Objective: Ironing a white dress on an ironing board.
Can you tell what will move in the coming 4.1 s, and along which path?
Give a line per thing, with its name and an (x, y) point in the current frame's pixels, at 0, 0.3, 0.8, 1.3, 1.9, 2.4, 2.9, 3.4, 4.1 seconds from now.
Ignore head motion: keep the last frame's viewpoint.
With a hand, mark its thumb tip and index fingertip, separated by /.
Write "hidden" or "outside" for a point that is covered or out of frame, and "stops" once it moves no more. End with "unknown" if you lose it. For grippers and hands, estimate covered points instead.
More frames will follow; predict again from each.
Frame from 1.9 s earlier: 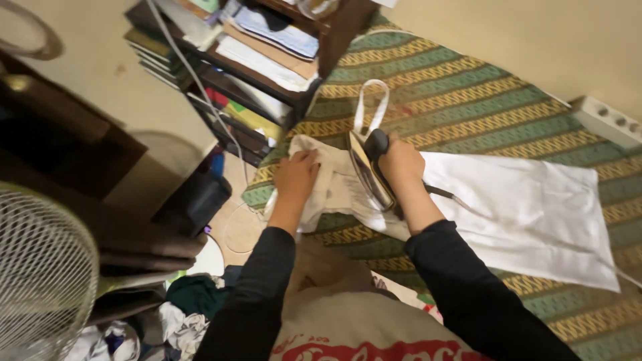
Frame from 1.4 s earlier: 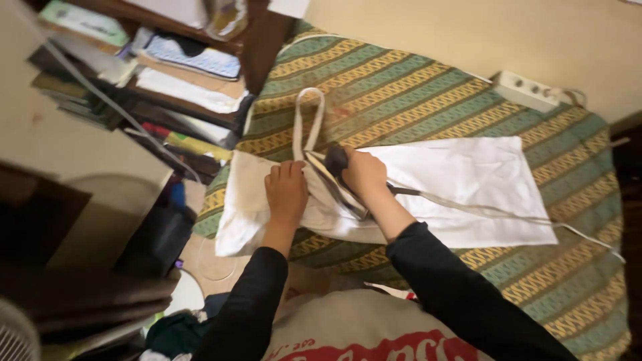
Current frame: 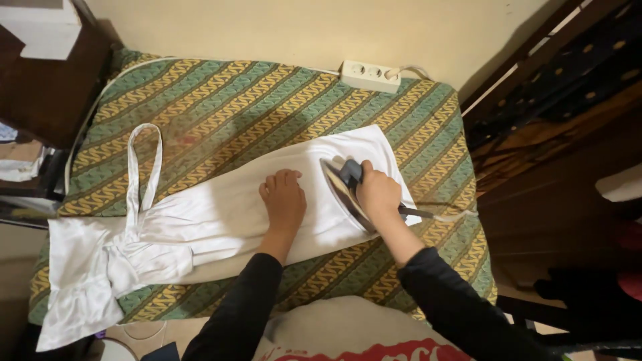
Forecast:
dark gray electric iron: (351, 193) (370, 161) (415, 152) stops
white dress with straps: (231, 219) (231, 219) (231, 219) (180, 281) (205, 253) (193, 243) (243, 222) (281, 224) (281, 221)
left hand: (297, 189)/(300, 175) (301, 208)/(301, 195) (239, 219)/(239, 208) (87, 309)/(85, 296) (111, 248)/(127, 263) (126, 245)/(89, 250) (135, 227)/(138, 223) (240, 191)/(237, 174) (224, 222)/(204, 202)
right hand: (363, 180)/(364, 167) (376, 146)/(384, 136) (334, 148)/(333, 137) (136, 336)/(103, 331) (154, 264)/(149, 259) (174, 240)/(165, 223) (181, 234)/(177, 219) (307, 164)/(276, 177) (258, 204)/(257, 182)

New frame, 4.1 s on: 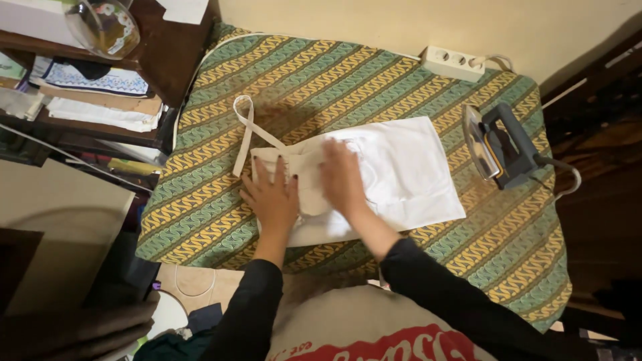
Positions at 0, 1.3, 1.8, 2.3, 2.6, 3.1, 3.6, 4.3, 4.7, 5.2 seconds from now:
dark gray electric iron: (500, 146) (471, 147) (301, 171) (291, 197) (286, 185) (282, 185) (320, 180) (342, 174) (427, 162) (486, 171)
white dress with straps: (361, 180) (340, 185) (340, 185) (340, 185) (340, 185) (340, 185) (340, 185) (340, 185) (344, 193) (348, 192)
left hand: (294, 180)/(278, 158) (407, 158)/(410, 131) (216, 194)/(207, 188) (192, 198)/(187, 192) (188, 185)/(186, 178) (202, 184)/(199, 177) (270, 188)/(270, 178) (271, 200)/(262, 188) (264, 194)/(244, 186) (260, 192)/(236, 187)
right hand: (328, 168)/(330, 146) (470, 135)/(494, 116) (299, 161)/(295, 139) (281, 186)/(275, 178) (283, 176)/(274, 166) (280, 179)/(279, 167) (325, 159)/(328, 149) (344, 170)/(340, 155) (436, 153)/(440, 137) (370, 146)/(383, 126)

